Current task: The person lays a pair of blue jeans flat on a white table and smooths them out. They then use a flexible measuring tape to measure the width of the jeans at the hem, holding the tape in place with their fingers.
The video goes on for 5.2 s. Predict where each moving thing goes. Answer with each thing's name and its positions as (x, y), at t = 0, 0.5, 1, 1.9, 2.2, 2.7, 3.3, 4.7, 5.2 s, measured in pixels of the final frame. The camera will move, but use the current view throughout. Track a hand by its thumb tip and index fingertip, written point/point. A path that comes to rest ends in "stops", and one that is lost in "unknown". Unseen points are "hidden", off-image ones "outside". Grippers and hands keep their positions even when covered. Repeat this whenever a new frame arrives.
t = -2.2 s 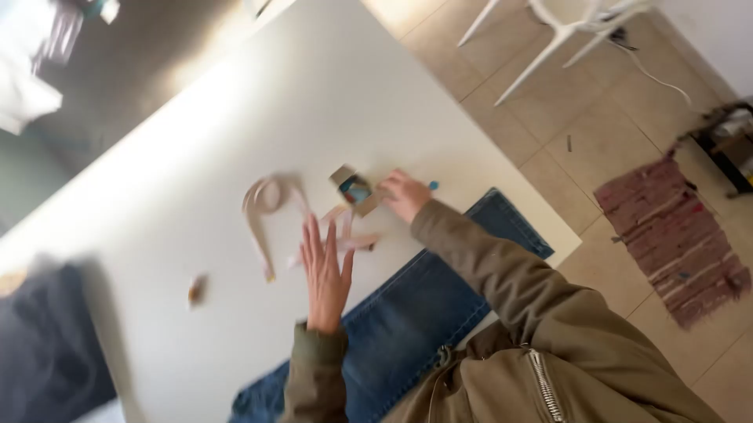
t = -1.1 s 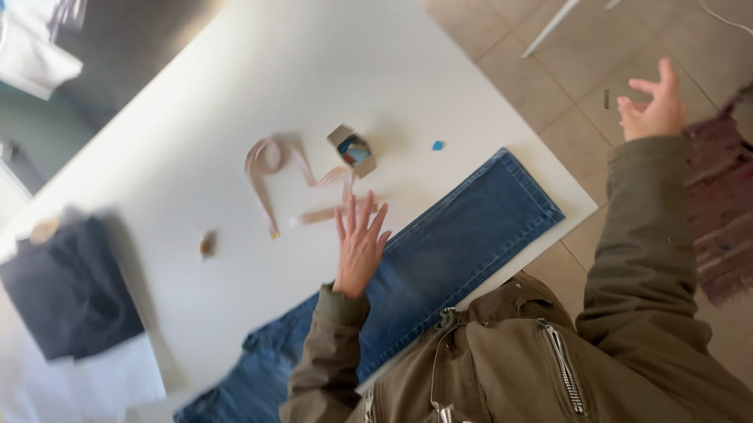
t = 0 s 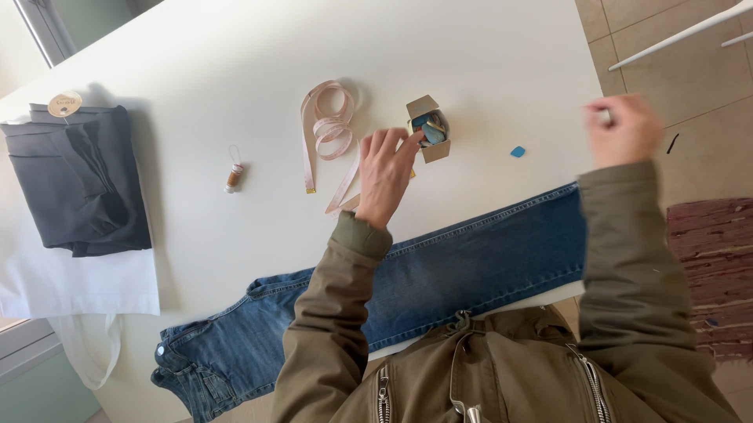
small cardboard box: (429, 129) (429, 129) (423, 143) (421, 145) (425, 145) (418, 143) (415, 144) (421, 142) (418, 132)
yellow tailor's chalk: (435, 127) (426, 128) (395, 171) (397, 174) (396, 175) (410, 187) (433, 206) (432, 203) (414, 144)
small white chalk piece: (605, 116) (615, 146) hidden hidden hidden hidden hidden hidden hidden
light blue tailor's chalk: (433, 135) (433, 135) (424, 143) (423, 127) (423, 128) (418, 128) (412, 127) (420, 124) (419, 121)
left hand: (416, 148)/(419, 131) (414, 136)/(415, 127) (381, 176)/(379, 169) (381, 179)/(379, 168) (381, 179)/(378, 171) (399, 189)/(396, 184) (423, 206)/(423, 200) (421, 203)/(421, 197) (407, 143)/(406, 135)
right hand: (592, 110)/(594, 113) (592, 138)/(598, 131) (434, 157)/(442, 142) (423, 161)/(434, 155) (432, 139)/(436, 142) (425, 144)/(411, 145) (421, 159)/(415, 150) (446, 143)/(436, 137) (451, 145)/(445, 141)

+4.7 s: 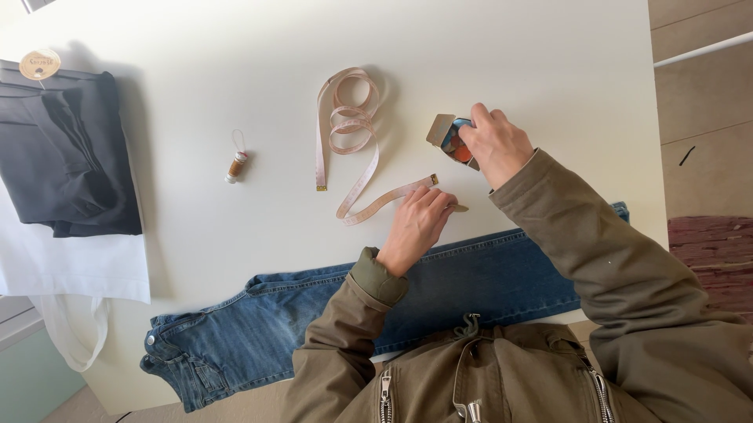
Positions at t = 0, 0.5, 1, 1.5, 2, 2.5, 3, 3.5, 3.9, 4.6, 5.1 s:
small cardboard box: (455, 141) (452, 128) (461, 116) (463, 113) (463, 110) (477, 141) stops
yellow tailor's chalk: (459, 208) (451, 146) (453, 121) (457, 118) (466, 138) stops
small white chalk piece: hidden hidden hidden hidden hidden (673, 152) (654, 165) (636, 176) stops
light blue tailor's chalk: (461, 123) (458, 119) (466, 98) (468, 99) (470, 96) (485, 130) stops
left hand: (451, 210)/(452, 204) (449, 147)/(450, 138) (452, 118)/(450, 105) (460, 123)/(456, 109) (447, 216)/(448, 201) (492, 268)/(502, 244) (525, 286)/(549, 248) (596, 277)/(614, 238) (573, 269)/(580, 239) (363, 281)/(340, 265) (286, 276)/(289, 267)
right hand: (482, 144)/(471, 137) (485, 146)/(479, 141) (479, 130)/(472, 117) (481, 125)/(476, 118) (485, 125)/(476, 112) (667, 151)/(672, 149) (614, 166)/(617, 161) (615, 218)/(627, 197) (572, 263)/(585, 225) (551, 251)/(547, 216) (563, 257)/(559, 221)

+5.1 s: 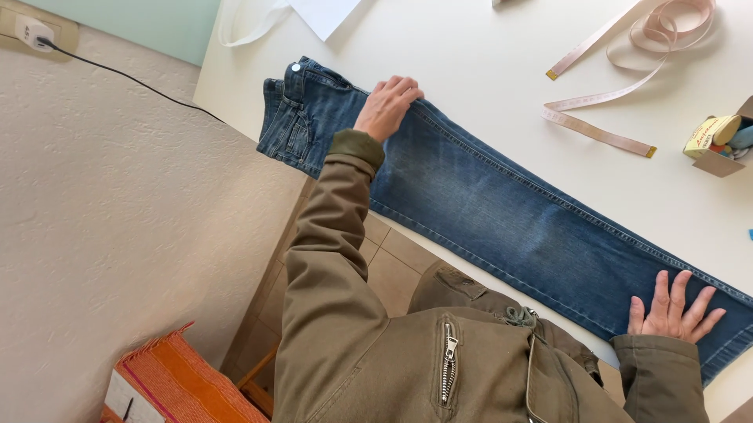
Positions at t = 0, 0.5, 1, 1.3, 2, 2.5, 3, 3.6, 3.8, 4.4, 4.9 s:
blue jeans: (482, 202) (487, 201) (458, 194) (469, 200) (469, 200) (469, 200) (479, 200) (472, 199) (472, 195) (470, 192) (470, 189)
pink measuring tape: (638, 56) (638, 56) (638, 56) (638, 56) (638, 56) (622, 41) (622, 39) (644, 60) (651, 53) stops
left hand: (406, 100)/(418, 94) (402, 96)/(414, 94) (407, 82)/(410, 77) (465, 152)/(472, 122) (560, 142)/(586, 110) (612, 136)/(634, 118) (627, 136)/(631, 131) (654, 215)/(691, 203) (678, 291)/(736, 307) (662, 292)/(717, 308) (667, 298)/(715, 309)
right hand: (634, 303)/(665, 275) (635, 307)/(665, 280) (617, 289)/(651, 265) (619, 289)/(653, 265) (681, 328)/(745, 318) (687, 352)/(716, 357) (675, 335)/(705, 343) (683, 342)/(718, 340) (675, 342)/(692, 330) (658, 337)/(678, 328) (669, 321)/(690, 328)

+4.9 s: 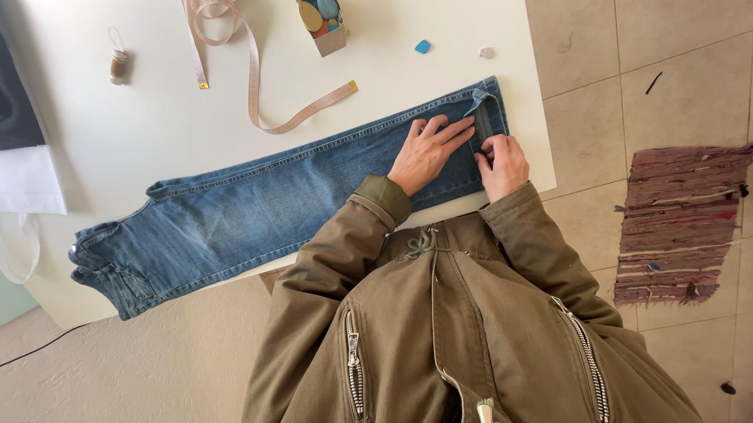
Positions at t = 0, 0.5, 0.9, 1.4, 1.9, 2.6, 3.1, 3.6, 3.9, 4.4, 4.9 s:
left hand: (445, 151)/(471, 128) (460, 141)/(476, 130) (465, 136)/(480, 132) (462, 138)/(479, 134) (465, 137)/(474, 135) (473, 141)/(475, 136) (473, 141)/(477, 134) (472, 143)/(474, 136) (466, 144)/(474, 139) stops

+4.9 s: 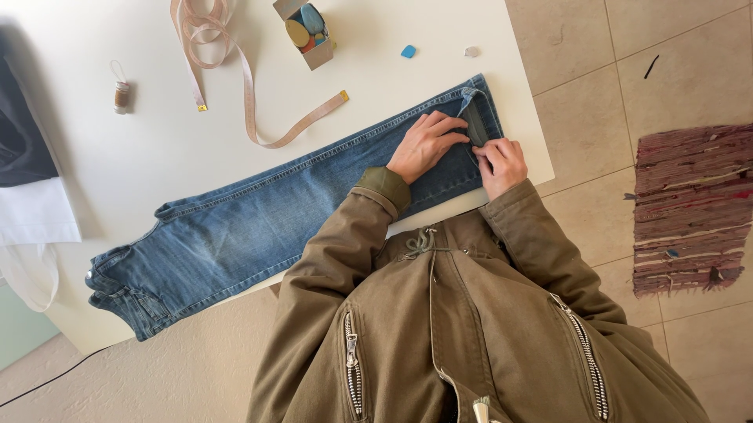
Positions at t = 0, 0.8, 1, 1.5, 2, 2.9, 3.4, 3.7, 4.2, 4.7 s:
left hand: (452, 147)/(464, 140) (452, 149)/(464, 142) (451, 148)/(464, 141) (450, 149)/(464, 140) (454, 145)/(469, 111) (452, 132)/(485, 106) stops
right hand: (478, 155)/(480, 152) (478, 155)/(480, 153) (479, 155)/(480, 153) (478, 155)/(480, 153) (508, 163)/(518, 145) (507, 167)/(516, 155) stops

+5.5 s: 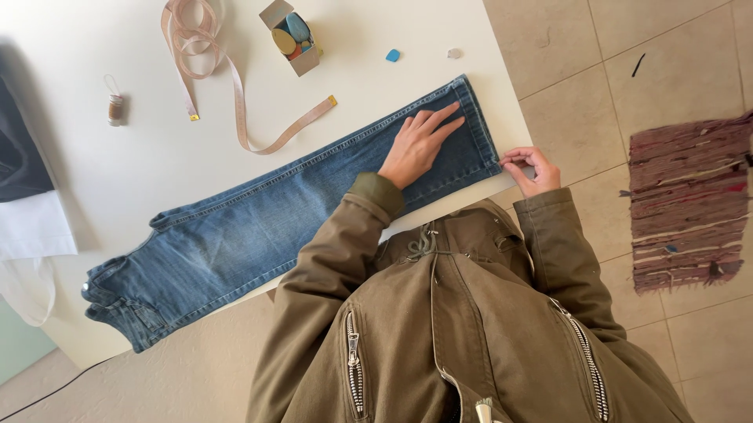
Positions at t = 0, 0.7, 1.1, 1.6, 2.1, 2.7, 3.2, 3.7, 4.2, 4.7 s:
left hand: (435, 141)/(461, 116) (360, 218)/(362, 203) (292, 237)/(294, 233) (289, 228)/(291, 231) (290, 226)/(291, 229) (289, 225)/(291, 228) (288, 226)/(290, 228) (289, 225)/(291, 228) (289, 224)/(291, 227) (295, 223)/(297, 224)
right hand: (508, 163)/(511, 155) (522, 146)/(521, 136) (523, 124)/(520, 121) (528, 100)/(530, 94) (522, 92)/(531, 95) (530, 107)/(533, 101) (536, 106)/(535, 101) (538, 105)/(535, 99) (537, 106)/(536, 100) (515, 134)/(528, 113)

